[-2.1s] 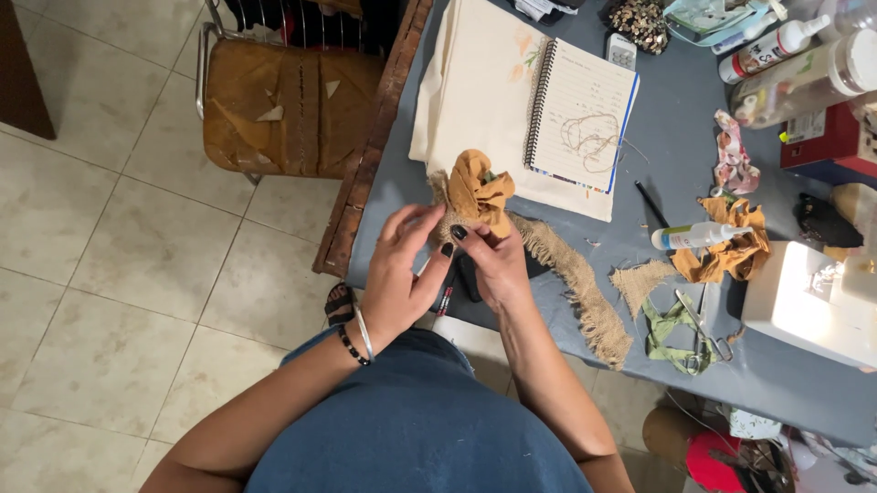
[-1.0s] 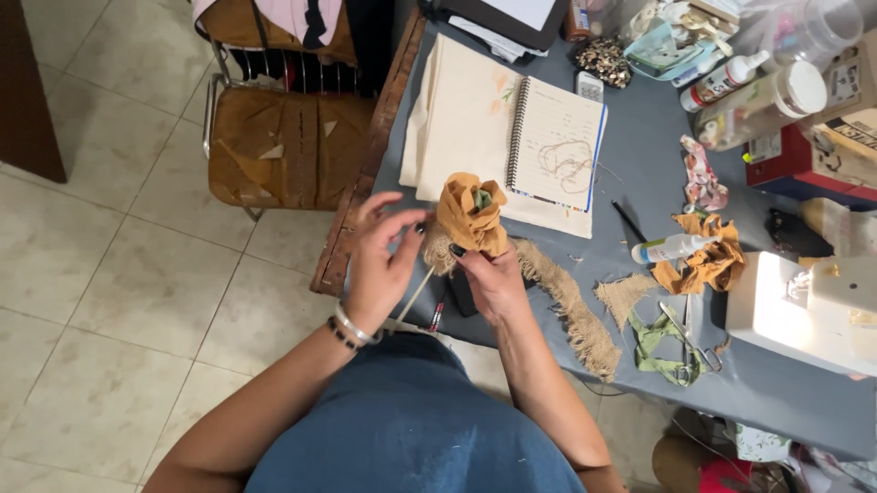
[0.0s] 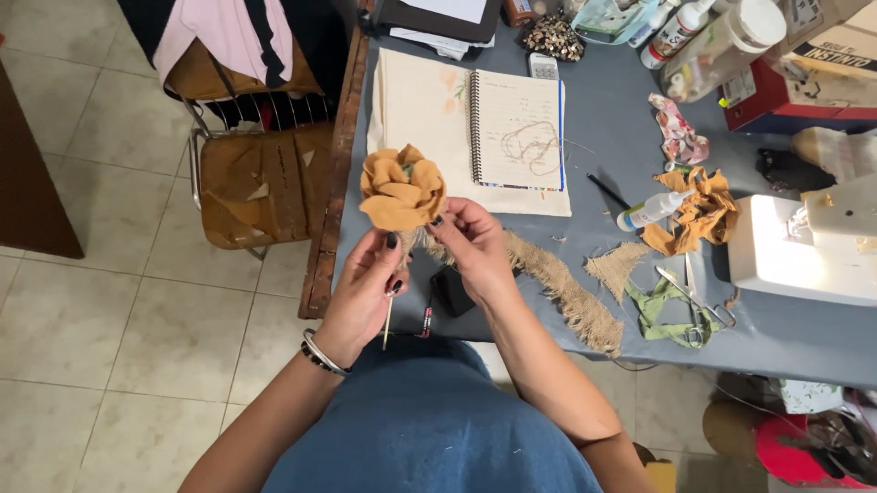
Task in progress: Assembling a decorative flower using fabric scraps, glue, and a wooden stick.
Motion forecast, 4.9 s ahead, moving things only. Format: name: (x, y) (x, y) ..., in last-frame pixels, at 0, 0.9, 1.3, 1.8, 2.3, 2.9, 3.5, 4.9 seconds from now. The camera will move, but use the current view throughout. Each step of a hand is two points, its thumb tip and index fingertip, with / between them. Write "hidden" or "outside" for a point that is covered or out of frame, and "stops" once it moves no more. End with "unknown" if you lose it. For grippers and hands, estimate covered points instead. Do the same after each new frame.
orange fabric flower with burlap on a wooden stick: (403, 192) (403, 186) (417, 189) (390, 215) (374, 238) (373, 236) (368, 235) (360, 233)
left hand: (397, 240)/(408, 220) (399, 231)/(413, 234) (412, 241)/(425, 238) (396, 260)/(394, 243) (382, 285)/(372, 276) (382, 302)/(372, 275) (384, 284)/(366, 259) (373, 283)/(372, 250)
right hand: (425, 219)/(426, 207) (435, 233)/(439, 214) (433, 224)/(435, 222) (411, 238)/(414, 234) (383, 263)/(378, 252) (386, 251)/(383, 249) (380, 247)/(378, 242) (375, 244)/(370, 232)

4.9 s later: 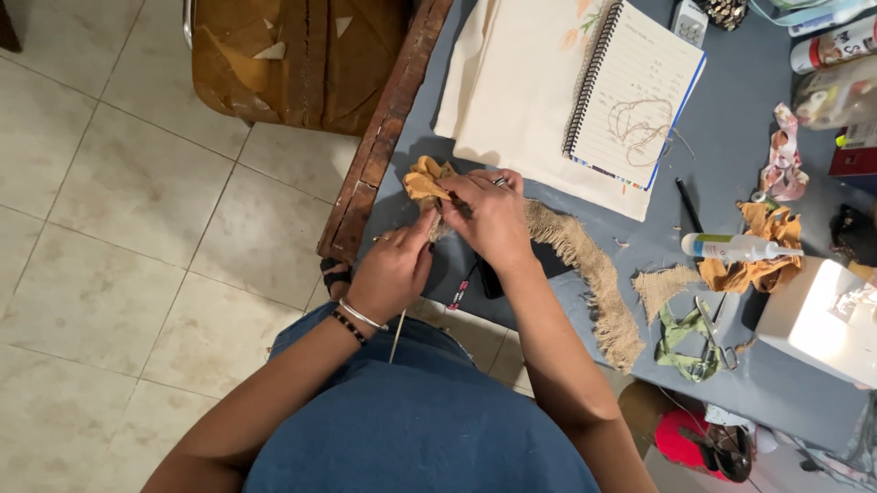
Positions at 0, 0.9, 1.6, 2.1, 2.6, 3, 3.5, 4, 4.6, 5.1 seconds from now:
orange fabric flower with burlap on a wooden stick: (428, 182) (442, 185) (442, 185) (445, 184) (480, 175) (620, 152) (718, 171) (859, 189) outside (845, 78)
left hand: (425, 246)/(436, 209) (429, 234)/(442, 206) (430, 228)/(442, 204) (425, 226)/(443, 202) (471, 225)/(478, 203) (580, 256)/(600, 219) (760, 313)/(750, 259) (839, 335)/(783, 346) (807, 272)/(807, 205) (799, 226)/(814, 134)
right hand: (441, 202)/(440, 186) (452, 227)/(453, 225) (452, 257)/(450, 226) (438, 255)/(444, 220) (477, 237)/(500, 213) (564, 222)/(604, 191) (614, 251)/(680, 213) (664, 255)/(757, 243) (658, 276)/(780, 263) (754, 286)/(734, 232)

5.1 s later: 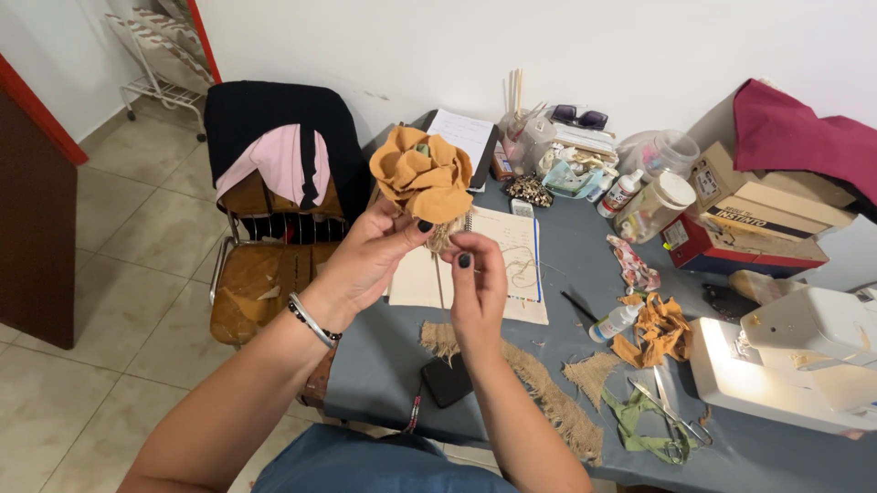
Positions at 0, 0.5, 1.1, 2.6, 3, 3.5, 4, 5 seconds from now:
orange fabric flower with burlap on a wooden stick: (422, 178) (443, 184) (419, 172) (406, 284) (378, 265) (388, 253) (393, 234) (405, 257)
left hand: (437, 217)/(434, 195) (442, 232)/(435, 226) (429, 214)/(434, 199) (401, 310)/(413, 278) (380, 300)/(392, 266) (390, 282)/(404, 254) (417, 262)/(410, 270) (417, 287)/(418, 275)
right hand: (464, 254)/(452, 240) (441, 238)/(430, 254) (421, 257)/(403, 263) (400, 295)/(382, 283) (448, 275)/(438, 278) (456, 248)/(448, 238) (408, 293)/(413, 264) (437, 288)/(474, 266)

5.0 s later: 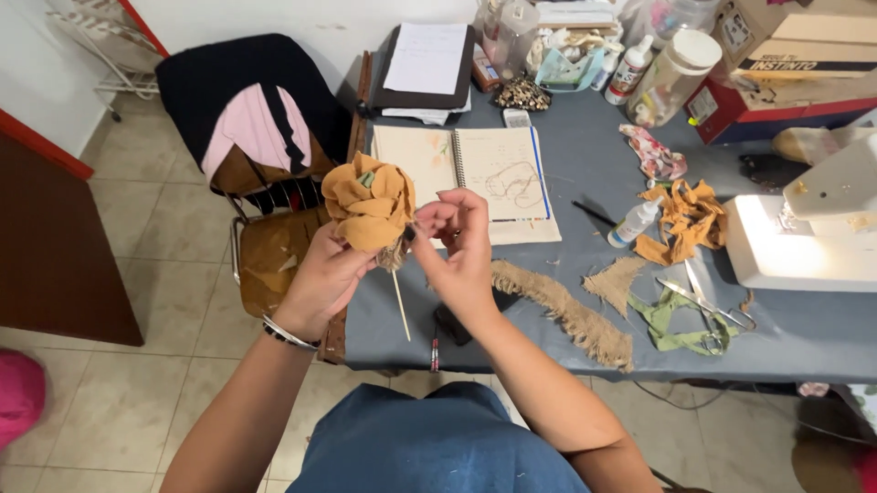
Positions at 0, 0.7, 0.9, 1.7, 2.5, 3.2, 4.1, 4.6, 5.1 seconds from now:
orange fabric flower with burlap on a wooden stick: (370, 205) (394, 209) (423, 199) (460, 170) outside (365, 107) (410, 128) (420, 134) (417, 147)
clear glue bottle with blue label: (634, 223) (629, 212) (639, 219) (623, 224) (469, 218) (523, 303) (549, 59) (531, 76) (731, 50)
left hand: (390, 234)/(389, 222) (406, 239)/(407, 221) (436, 229)/(435, 215) (469, 197)/(470, 169) (380, 77)/(384, 49) (380, 141)/(386, 119) (423, 150)/(416, 150) (438, 158)/(425, 177) (430, 181)/(430, 173)
right hand: (412, 232)/(447, 198) (607, 237)/(628, 238) (618, 224)/(666, 216) (652, 237)/(654, 213) (398, 158)/(394, 157) (521, 238)/(507, 256) (602, 5)/(564, 33) (562, 42)/(545, 65) (787, 42)/outside

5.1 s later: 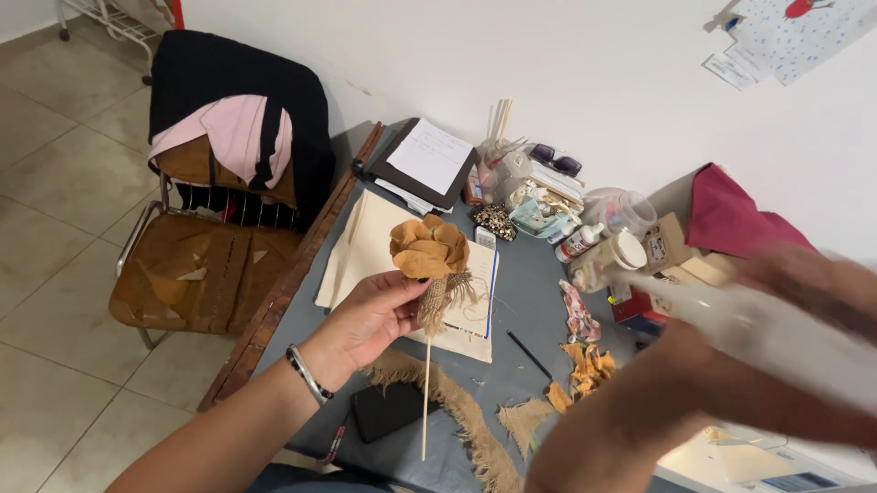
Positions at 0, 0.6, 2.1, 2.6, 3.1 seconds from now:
orange fabric flower with burlap on a wooden stick: (429, 251) (409, 232) (452, 257) (441, 263) (452, 268)
clear glue bottle with blue label: (761, 336) (807, 390) (576, 267) (813, 381) (779, 378)
left hand: (428, 286)/(429, 278) (420, 267)/(400, 277) (460, 282)/(446, 291) (446, 292)/(434, 297) (451, 310)/(456, 286)
right hand: (815, 360)/(725, 264) (512, 283)/(527, 268) (612, 258)/(576, 256) (652, 266)/(657, 231) (782, 321)/(779, 299)

